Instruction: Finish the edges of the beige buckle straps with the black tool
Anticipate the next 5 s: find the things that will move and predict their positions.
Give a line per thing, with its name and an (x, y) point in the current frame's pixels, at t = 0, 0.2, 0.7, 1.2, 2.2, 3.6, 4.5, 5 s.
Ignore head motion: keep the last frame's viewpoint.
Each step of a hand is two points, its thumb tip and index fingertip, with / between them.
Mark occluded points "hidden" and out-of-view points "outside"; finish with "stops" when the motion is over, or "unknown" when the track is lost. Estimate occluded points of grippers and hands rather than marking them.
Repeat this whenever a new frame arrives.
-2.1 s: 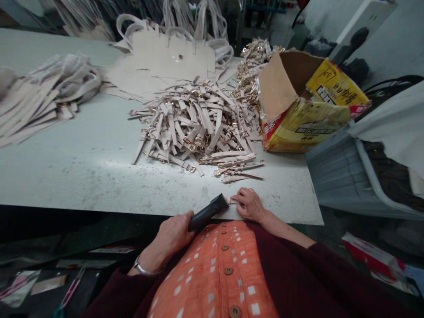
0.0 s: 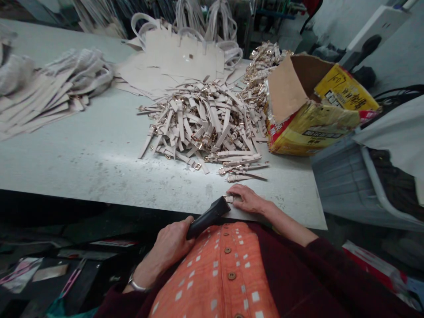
black nozzle tool: (209, 217) (210, 213) (217, 209) (215, 209) (211, 212) (228, 205) (210, 200) (207, 201)
beige buckle strap: (233, 199) (236, 199) (239, 199) (239, 199) (241, 200) (250, 198) (262, 192) (279, 184)
left hand: (192, 236)/(193, 230) (190, 232)/(193, 223) (194, 224)/(199, 216) (193, 225)/(197, 216) (192, 227)/(195, 218) (212, 216)/(213, 210) (194, 218)/(194, 211) (191, 219)/(191, 214)
right hand: (234, 203)/(227, 196) (236, 203)/(234, 199) (235, 203)/(234, 201) (235, 201)/(235, 202) (242, 204)/(239, 198) (249, 204)/(243, 186) (264, 197)/(260, 190) (242, 184)/(237, 178)

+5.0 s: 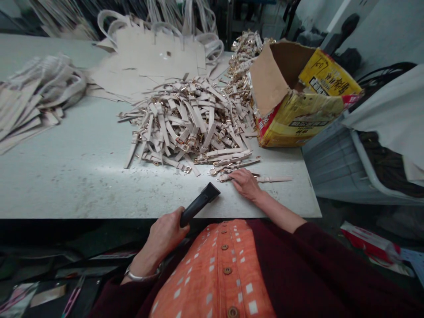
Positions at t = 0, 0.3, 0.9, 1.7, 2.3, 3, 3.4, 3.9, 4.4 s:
black nozzle tool: (199, 204) (199, 205) (194, 209) (207, 206) (207, 207) (205, 211) (201, 202) (219, 209) (217, 207)
beige buckle strap: (233, 177) (229, 181) (230, 192) (232, 196) (233, 198) (233, 198) (231, 198) (239, 198) (239, 198)
left hand: (185, 225)/(184, 219) (184, 226)/(184, 221) (178, 230)/(178, 223) (186, 221)/(190, 212) (186, 222)/(189, 215) (185, 226)/(188, 219) (186, 220)/(185, 215) (199, 226)/(202, 217) (195, 221)/(198, 216)
right hand: (234, 182)/(229, 178) (229, 183)/(227, 180) (227, 197)/(217, 194) (231, 201)/(225, 195) (235, 201)/(232, 197) (235, 202)/(231, 196) (233, 201)/(229, 196) (236, 203)/(231, 185) (240, 202)/(231, 188)

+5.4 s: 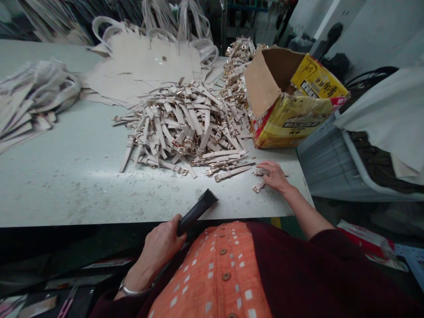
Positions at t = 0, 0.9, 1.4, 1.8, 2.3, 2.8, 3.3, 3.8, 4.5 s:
black nozzle tool: (197, 211) (203, 209) (212, 203) (214, 204) (194, 206) (199, 218) (197, 212) (204, 206) (219, 207)
beige buckle strap: (233, 173) (228, 194) (233, 193) (231, 192) (225, 196) (225, 200) (227, 199) (230, 199) (238, 197)
left hand: (181, 234)/(181, 227) (185, 228)/(186, 221) (193, 221)/(195, 212) (195, 221)/(197, 213) (178, 226)/(179, 220) (179, 235)/(183, 226) (179, 229)/(182, 221) (186, 225)/(186, 219) (200, 220)/(201, 216)
right hand: (264, 175)/(255, 168) (230, 198)/(226, 194) (236, 197)/(228, 192) (234, 195)/(226, 192) (230, 197)/(228, 197) (230, 203)/(227, 204) (230, 202)/(229, 199) (232, 203)/(226, 191) (236, 203)/(230, 189)

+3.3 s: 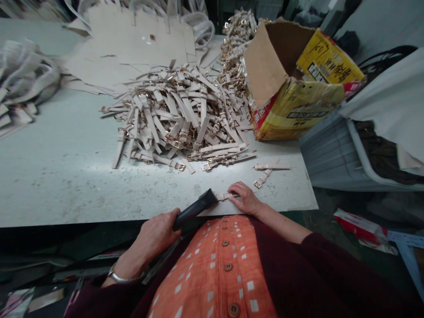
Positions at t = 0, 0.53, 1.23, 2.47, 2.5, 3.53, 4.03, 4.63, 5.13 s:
black nozzle tool: (195, 209) (203, 203) (218, 204) (193, 213) (193, 212) (195, 208) (196, 207) (195, 202) (196, 206)
beige buckle strap: (227, 196) (229, 195) (237, 194) hidden hidden hidden hidden (265, 163) (265, 163)
beige buckle strap: hidden hidden hidden hidden hidden hidden (222, 165) (226, 168) (226, 191)
left hand: (177, 228)/(180, 218) (184, 224)/(184, 217) (198, 219)/(200, 214) (185, 247)/(182, 232) (186, 247)/(182, 232) unknown
right hand: (230, 198)/(228, 195) (231, 199)/(225, 187) (236, 199)/(229, 185) unknown

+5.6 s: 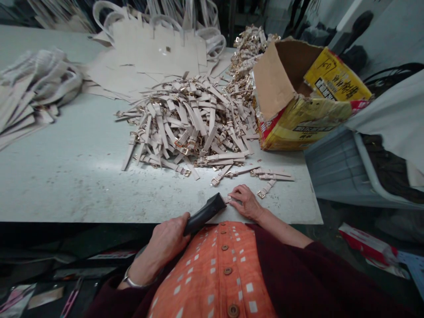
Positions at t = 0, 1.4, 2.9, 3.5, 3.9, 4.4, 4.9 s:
black nozzle tool: (205, 214) (197, 215) (204, 218) (219, 218) (222, 216) (200, 215) (214, 212)
left hand: (185, 234)/(188, 225) (178, 237)/(180, 229) (184, 238)/(185, 230) (204, 234)/(200, 230) (207, 234)/(203, 229) (184, 237)/(183, 230) (200, 231)/(197, 226)

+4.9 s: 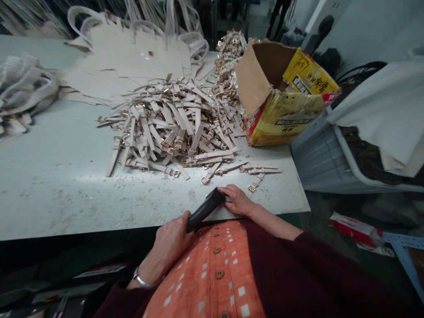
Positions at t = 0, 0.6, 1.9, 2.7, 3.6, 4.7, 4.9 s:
black nozzle tool: (205, 209) (191, 213) (191, 222) (197, 218) (194, 219) (200, 218) (198, 219)
beige buckle strap: (227, 198) (260, 171) (264, 170) stops
beige buckle strap: (232, 169) (232, 169) (219, 201) (220, 200) (217, 199) (222, 200) (223, 198)
left hand: (192, 229)/(190, 225) (176, 235)/(175, 230) (171, 246)/(175, 235) (177, 239)/(180, 230) (177, 241)/(179, 232) (181, 240)/(183, 229) (176, 240)/(181, 227)
right hand: (224, 203)/(218, 192) (263, 175)/(257, 170) (222, 203)/(219, 200) (223, 203)/(219, 199) (219, 201)/(220, 202) (222, 203)/(216, 195) (226, 202)/(221, 195)

